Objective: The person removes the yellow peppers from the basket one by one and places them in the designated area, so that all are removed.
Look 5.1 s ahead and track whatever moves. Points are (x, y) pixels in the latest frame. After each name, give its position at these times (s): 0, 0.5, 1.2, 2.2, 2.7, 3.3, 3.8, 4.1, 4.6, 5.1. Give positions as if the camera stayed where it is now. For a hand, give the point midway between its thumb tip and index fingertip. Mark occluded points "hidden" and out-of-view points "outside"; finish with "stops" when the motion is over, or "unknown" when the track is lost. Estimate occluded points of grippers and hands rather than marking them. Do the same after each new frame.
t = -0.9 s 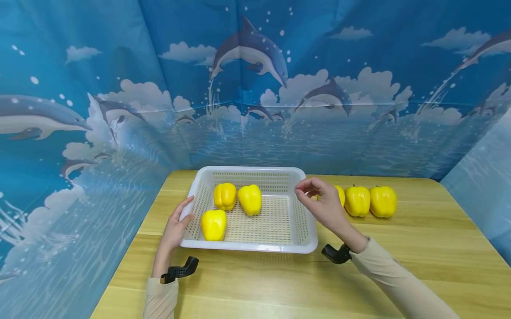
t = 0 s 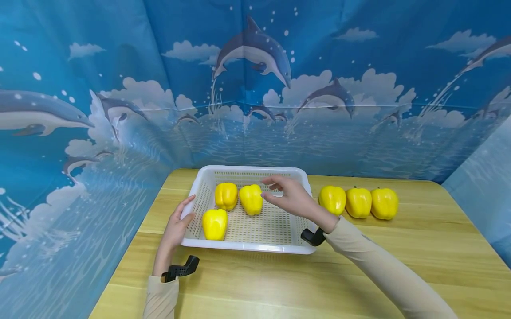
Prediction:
yellow bell pepper: (252, 199) (252, 199) (251, 200) (254, 202) (256, 200) (257, 192) (269, 183) (283, 183) (310, 190) (334, 204)
right hand: (269, 190) (261, 191) (256, 192) (258, 195) (261, 193) (262, 186) (271, 174) (285, 172) (314, 178) (344, 195)

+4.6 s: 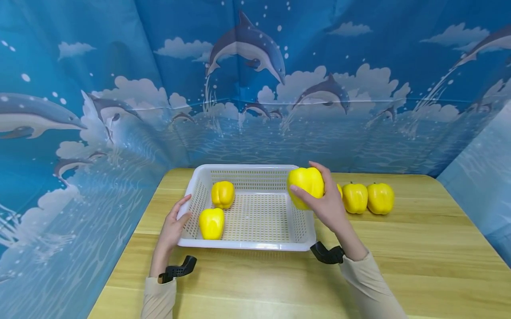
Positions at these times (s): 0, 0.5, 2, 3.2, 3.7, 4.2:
yellow bell pepper: (306, 187) (330, 200) (336, 228) stops
right hand: (310, 175) (339, 191) (347, 221) (348, 219) (353, 210) (340, 202)

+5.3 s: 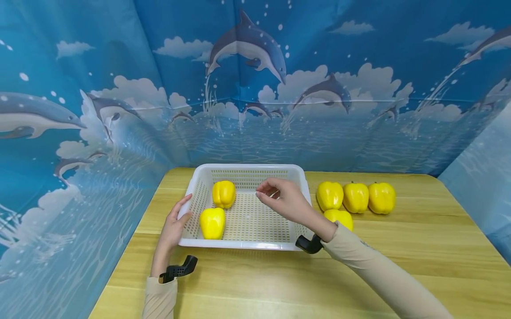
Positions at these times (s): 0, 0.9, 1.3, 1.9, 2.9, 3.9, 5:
yellow bell pepper: (212, 222) (212, 222) (212, 223) (212, 223) (216, 218) (236, 191) (333, 193)
right hand: (265, 195) (228, 210) (224, 212) (219, 218) (223, 210) (242, 184) (344, 184)

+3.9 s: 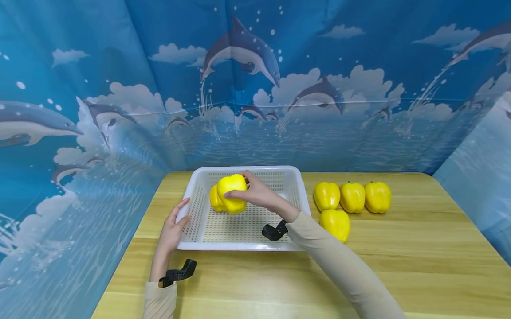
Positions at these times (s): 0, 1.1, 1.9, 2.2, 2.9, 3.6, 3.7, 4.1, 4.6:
yellow bell pepper: (232, 193) (328, 192) (364, 219) (365, 222) (363, 225) stops
right hand: (239, 186) (339, 184) (380, 212) (378, 216) unknown

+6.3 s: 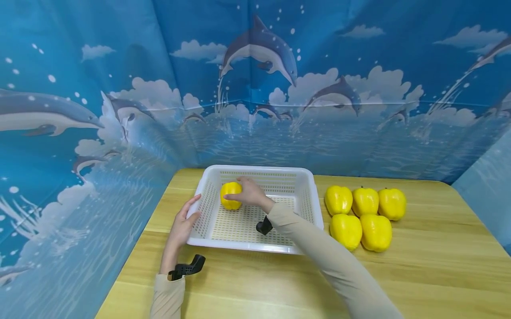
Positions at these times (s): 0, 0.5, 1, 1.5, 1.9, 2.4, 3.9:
yellow bell pepper: (232, 196) (231, 196) (236, 198) (246, 200) (252, 199) (264, 189) hidden
right hand: (239, 187) (237, 189) (243, 193) (251, 197) (257, 197) (270, 187) unknown

